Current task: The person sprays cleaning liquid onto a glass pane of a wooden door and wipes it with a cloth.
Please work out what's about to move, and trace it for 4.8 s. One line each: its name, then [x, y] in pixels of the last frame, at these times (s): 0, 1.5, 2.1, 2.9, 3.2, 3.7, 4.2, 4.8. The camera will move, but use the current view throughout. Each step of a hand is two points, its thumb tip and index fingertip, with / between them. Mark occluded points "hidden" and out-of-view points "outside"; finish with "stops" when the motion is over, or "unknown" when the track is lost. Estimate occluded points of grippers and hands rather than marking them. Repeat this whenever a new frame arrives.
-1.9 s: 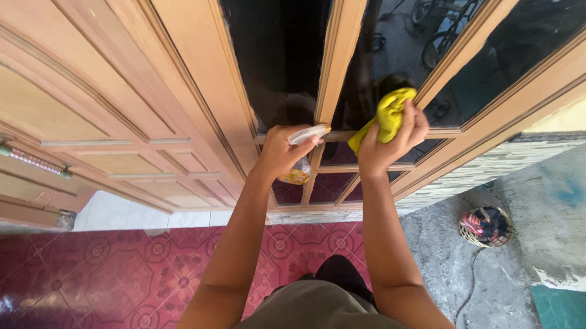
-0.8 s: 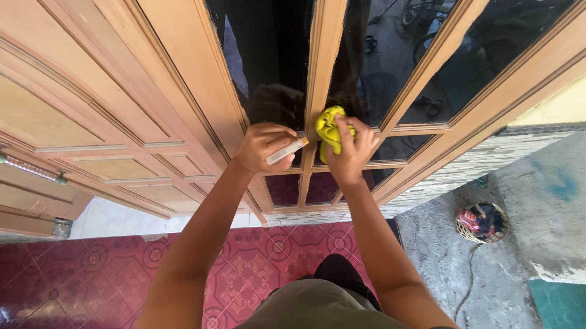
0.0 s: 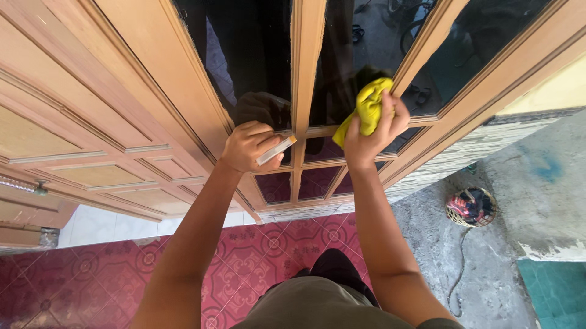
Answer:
yellow cloth: [366, 108] [332, 124] [349, 120] [337, 110] [342, 125] [331, 129] [316, 131] [314, 128]
right hand: [358, 115]/[376, 94] [329, 130]/[336, 110] [341, 127]/[352, 107] [341, 115]/[359, 93] [334, 130]/[342, 110] [327, 137]/[330, 119] [318, 135]/[319, 118] [316, 135]/[314, 116]

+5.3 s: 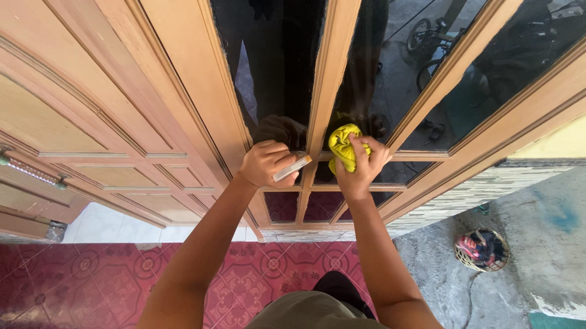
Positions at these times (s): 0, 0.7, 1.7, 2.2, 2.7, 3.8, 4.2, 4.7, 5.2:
clear spray bottle: [290, 169] [288, 167] [290, 167] [289, 171] [291, 168] [295, 216] [290, 223] [274, 233] [269, 226]
yellow cloth: [345, 146] [337, 150] [329, 140] [341, 135] [367, 183] [349, 214] [354, 225] [322, 202] [322, 203]
left hand: [296, 171]/[291, 161] [294, 168]/[290, 159] [295, 169]/[290, 159] [294, 172]/[290, 161] [296, 170]/[292, 158] [296, 209]/[295, 201] [289, 217]/[287, 209] [276, 230]/[278, 222] [276, 226]/[274, 216]
right hand: [340, 148]/[352, 136] [335, 158]/[339, 141] [326, 144]/[331, 128] [340, 140]/[346, 123] [366, 187]/[377, 169] [348, 213]/[351, 191] [348, 224]/[346, 201] [316, 201]/[321, 180] [320, 203]/[327, 184]

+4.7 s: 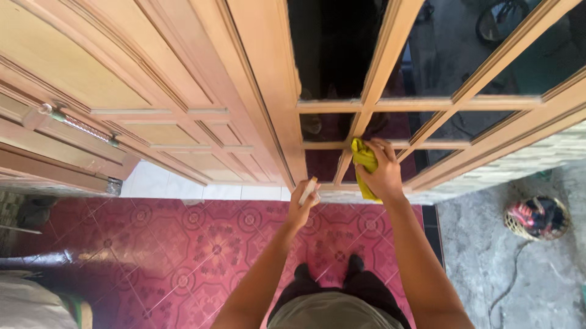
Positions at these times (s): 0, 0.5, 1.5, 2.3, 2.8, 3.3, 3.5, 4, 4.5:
clear spray bottle: [310, 193] [306, 185] [297, 186] [294, 185] stops
yellow cloth: [365, 165] [365, 167] [368, 166] [318, 162] [318, 162] [324, 162] [310, 166] stops
left hand: [312, 190]/[314, 182] [313, 186]/[311, 176] [302, 178]/[304, 176] [297, 174]/[299, 172] stops
right hand: [358, 164]/[366, 142] [362, 167]/[372, 147] [367, 165]/[375, 153] [320, 165]/[315, 161] [319, 165]/[312, 161] [324, 165]/[319, 161] [312, 168]/[307, 166] [316, 166]/[309, 163] [312, 166]/[304, 162]

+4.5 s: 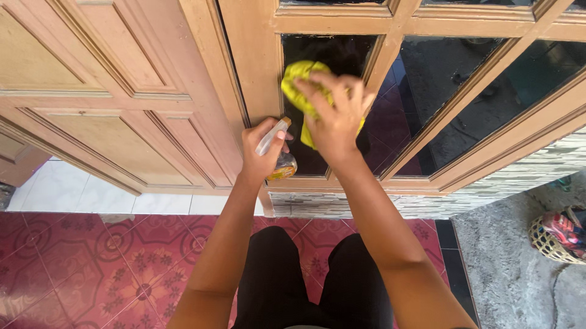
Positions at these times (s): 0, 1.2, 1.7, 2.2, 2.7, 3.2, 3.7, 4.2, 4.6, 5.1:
clear spray bottle: [279, 153] [279, 154] [275, 156] [274, 156] [274, 158] [274, 158] [271, 161] [271, 156] [275, 164] [343, 206]
yellow cloth: [309, 93] [308, 99] [328, 77] [334, 99] [339, 108] [330, 128] [428, 93] [436, 58] [434, 64] [456, 75]
left hand: [285, 129]/[288, 131] [287, 138]/[286, 139] [282, 137]/[283, 137] [281, 136]/[284, 136] [281, 139]/[282, 139] [281, 139]/[282, 138] [278, 138]/[280, 137] [274, 141]/[276, 143] [282, 157]/[283, 158] [340, 188]/[346, 191]
right hand: [315, 101]/[303, 82] [307, 104]/[295, 87] [327, 83]/[318, 59] [332, 101]/[328, 83] [333, 107]/[338, 89] [332, 134]/[327, 113] [448, 76]/[469, 59] [438, 47]/[461, 19] [446, 48]/[464, 30] [468, 68]/[484, 29]

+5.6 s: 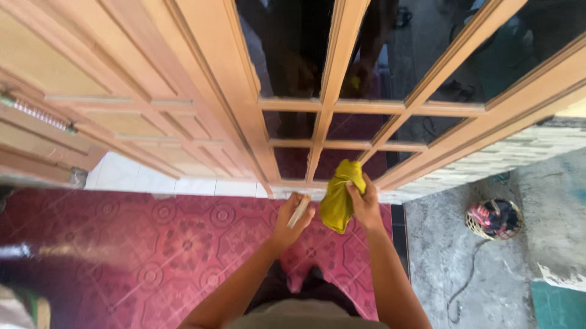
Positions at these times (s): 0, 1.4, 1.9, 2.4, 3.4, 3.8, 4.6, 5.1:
clear spray bottle: [299, 212] [320, 192] [301, 159] [300, 153] [303, 201] [301, 194] [301, 196] [303, 199]
yellow cloth: [342, 196] [362, 203] [344, 165] [339, 156] [325, 144] [330, 144] [327, 156] [325, 166]
left hand: [312, 212]/[310, 206] [338, 190]/[325, 182] [312, 159]/[310, 153] [298, 158]/[307, 145] [300, 183]/[303, 181] [302, 182]/[303, 176] [304, 186]/[301, 184] [303, 184]/[302, 183]
right hand: [350, 183]/[359, 173] [364, 189]/[365, 183] [360, 158]/[363, 153] [359, 143]/[361, 143] [329, 131]/[349, 122] [340, 137]/[348, 134] [335, 148]/[337, 140] [332, 158]/[333, 143]

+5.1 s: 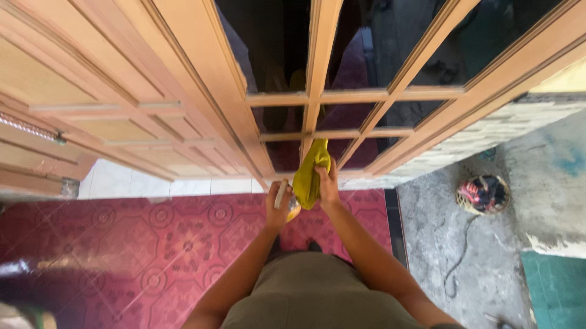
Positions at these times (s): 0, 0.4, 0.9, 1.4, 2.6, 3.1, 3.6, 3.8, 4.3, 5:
clear spray bottle: [287, 201] [292, 195] [289, 195] [307, 195] [324, 206] [316, 245] [326, 230] [332, 228] [332, 237] [337, 194]
yellow cloth: [311, 174] [309, 177] [317, 181] [322, 194] [338, 205] [330, 246] [340, 230] [347, 228] [346, 239] [346, 194]
left hand: [289, 188]/[288, 187] [296, 184]/[297, 181] [294, 185]/[293, 180] [322, 192]/[309, 174] [278, 274]/[276, 270] [278, 302]/[272, 304] [278, 307]/[276, 303] outside outside [306, 213]/[305, 210]
right hand: [318, 168]/[321, 153] [308, 171]/[314, 159] [309, 182]/[322, 153] [313, 205]/[313, 166] [321, 205]/[333, 182] [312, 244]/[331, 222] [324, 231]/[339, 210] [328, 229]/[346, 205] [329, 240]/[348, 215] [337, 202]/[337, 174]

